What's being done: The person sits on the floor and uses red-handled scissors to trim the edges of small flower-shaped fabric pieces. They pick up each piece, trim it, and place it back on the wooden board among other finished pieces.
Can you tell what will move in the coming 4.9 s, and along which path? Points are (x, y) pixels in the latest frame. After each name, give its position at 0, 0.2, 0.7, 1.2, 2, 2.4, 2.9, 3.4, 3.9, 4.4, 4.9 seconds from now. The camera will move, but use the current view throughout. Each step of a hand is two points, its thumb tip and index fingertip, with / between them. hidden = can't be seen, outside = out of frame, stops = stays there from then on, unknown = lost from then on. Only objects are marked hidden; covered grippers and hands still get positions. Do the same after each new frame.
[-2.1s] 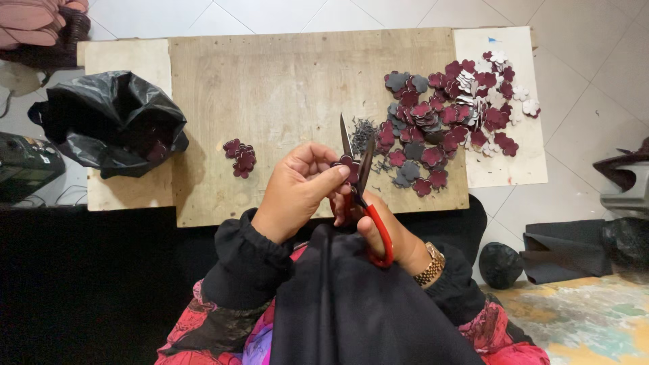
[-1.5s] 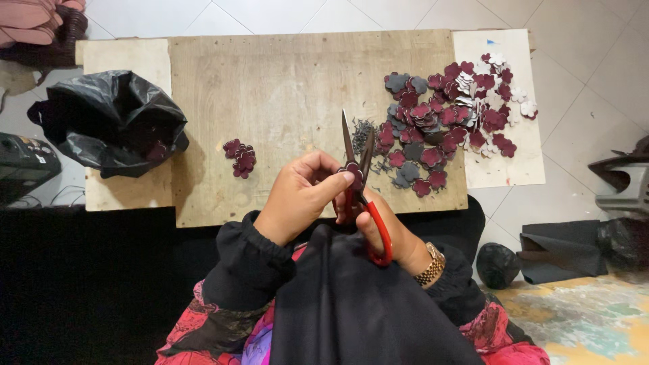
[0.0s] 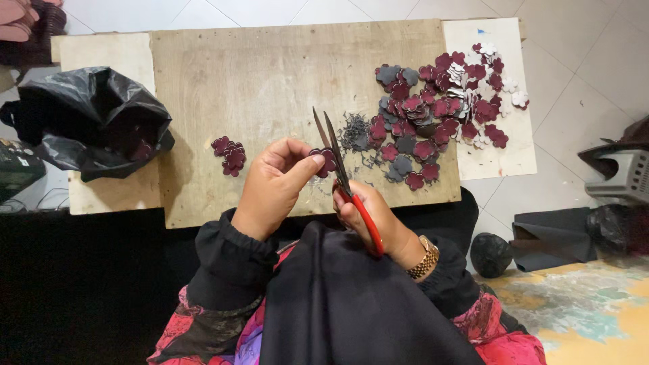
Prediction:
maroon fabric flower: (323, 162) (319, 159) (313, 152) (306, 140) (316, 156) (316, 155) (312, 152) (312, 153) (321, 161) (333, 164) (335, 171)
left hand: (316, 160)/(315, 158) (312, 155)/(310, 154) (307, 149)/(305, 145) (304, 145)/(301, 133) (318, 159)/(313, 151) (316, 157)/(313, 150) (312, 155)/(303, 136) (308, 155)/(296, 137) (318, 164)/(306, 147) (326, 158)/(322, 154) (330, 170)/(327, 169)
right hand: (347, 209)/(342, 210) (345, 208)/(342, 209) (340, 205)/(342, 211) (336, 204)/(339, 210) (343, 215)/(325, 195) (344, 215)/(335, 208) (344, 217)/(341, 214) (342, 216)/(333, 211) (344, 216)/(327, 205) stops

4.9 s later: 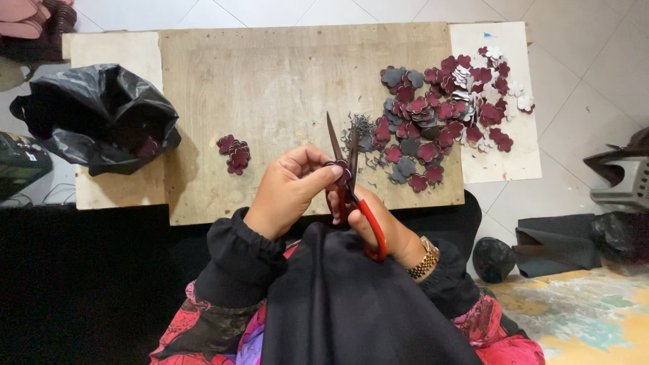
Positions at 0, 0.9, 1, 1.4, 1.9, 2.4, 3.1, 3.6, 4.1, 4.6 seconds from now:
red-handled scissors: (349, 188) (348, 184) (348, 183) (345, 182) (343, 183) (345, 183) (339, 189) (342, 187) (339, 187) (333, 188)
maroon fabric flower: (339, 171) (337, 165) (336, 164) (329, 164) (326, 165) (314, 154) (318, 156) (319, 154) (318, 154) (319, 165)
left hand: (334, 170)/(331, 169) (329, 162)/(326, 165) (327, 161)/(326, 163) (323, 158)/(323, 158) (321, 158)/(321, 159) (315, 156)/(319, 147) (316, 160)/(314, 153) (320, 158)/(316, 151) (310, 155)/(306, 149) (314, 168)/(311, 161)
right hand: (357, 216)/(330, 201) (352, 210)/(340, 204) (351, 207)/(340, 204) (347, 211)/(338, 204) (343, 205)/(341, 207) (345, 202)/(335, 201) (339, 213)/(330, 207) (347, 210)/(338, 209) (345, 212)/(339, 215) (338, 215)/(322, 209)

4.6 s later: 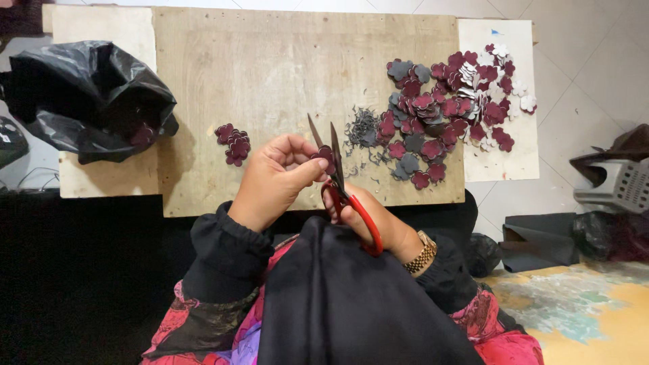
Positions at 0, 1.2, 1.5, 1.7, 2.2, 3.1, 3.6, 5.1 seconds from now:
maroon fabric flower: (326, 160) (334, 169) (337, 167) (340, 164) (333, 160) (328, 160) (320, 156) (319, 154)
left hand: (320, 163)/(317, 156) (328, 167)/(325, 168) (331, 166)/(328, 167) (333, 164)/(331, 166) (327, 159)/(326, 158) (322, 155)/(325, 154) (317, 150)/(318, 149) (317, 158)/(312, 142)
right hand: (346, 213)/(326, 205) (352, 212)/(331, 204) (352, 207)/(333, 201) (354, 207)/(339, 203) (352, 204)/(343, 204) (346, 201)/(338, 204) (344, 199)/(341, 205) (346, 214)/(323, 191)

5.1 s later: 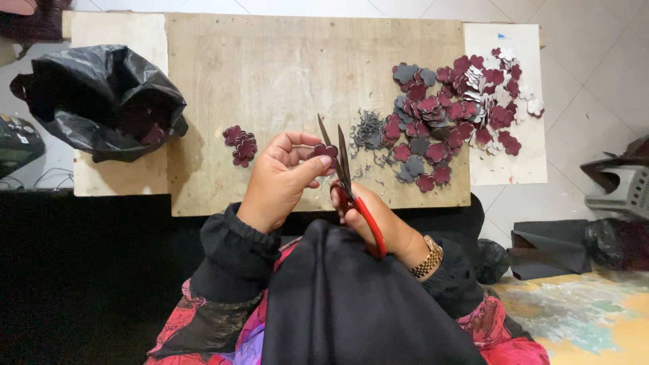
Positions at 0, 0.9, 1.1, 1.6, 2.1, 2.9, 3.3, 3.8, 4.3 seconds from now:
maroon fabric flower: (324, 155) (323, 155) (319, 157) (319, 169) (328, 178) (335, 177) (341, 169) (340, 165) (334, 168)
left hand: (322, 158)/(317, 143) (324, 159)/(316, 149) (320, 158)/(313, 147) (316, 173)/(297, 156) (325, 173)/(319, 173) (328, 173)/(328, 175) (332, 168)/(333, 167) (331, 163)/(336, 159) (328, 161)/(331, 158)
right hand: (350, 214)/(328, 192) (350, 212)/(344, 209) (348, 215)/(344, 210) (349, 225)/(338, 214) (353, 228)/(324, 201) (353, 220)/(334, 206) (349, 210)/(339, 204) (353, 206)/(343, 205) (352, 208)/(345, 207)

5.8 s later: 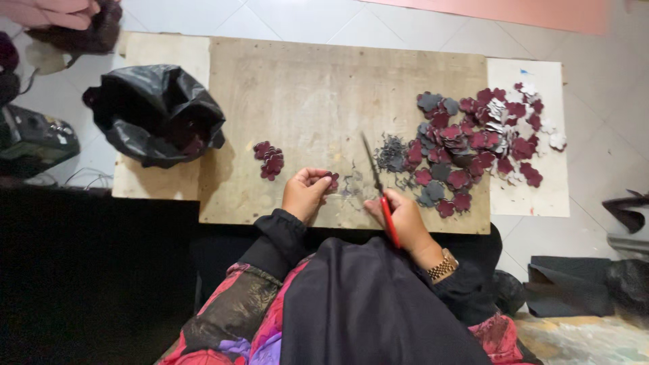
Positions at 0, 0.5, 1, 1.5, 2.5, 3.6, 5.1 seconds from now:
red-handled scissors: (380, 191) (411, 179) (413, 181) (413, 181) (412, 155) (418, 181) (418, 183)
maroon fabric flower: (331, 182) (286, 138) stops
maroon fabric flower: (415, 151) (415, 151) (415, 151) (415, 151) (415, 151) (415, 151) (398, 168)
gray-backed maroon fabric flower: (396, 163) (396, 163) (396, 163) (396, 163) (396, 163) (396, 163) (381, 171)
left hand: (330, 176)/(329, 172) (345, 146)/(335, 135) outside (432, 363)/outside (637, 264)/outside (379, 190)/(379, 154) (382, 177)/(382, 167)
right hand: (366, 205)/(375, 205) (397, 184)/(393, 197) (397, 186)/(393, 200) (397, 187)/(391, 198) (396, 182)/(391, 194) (399, 185)/(395, 196) (397, 188)/(394, 200)

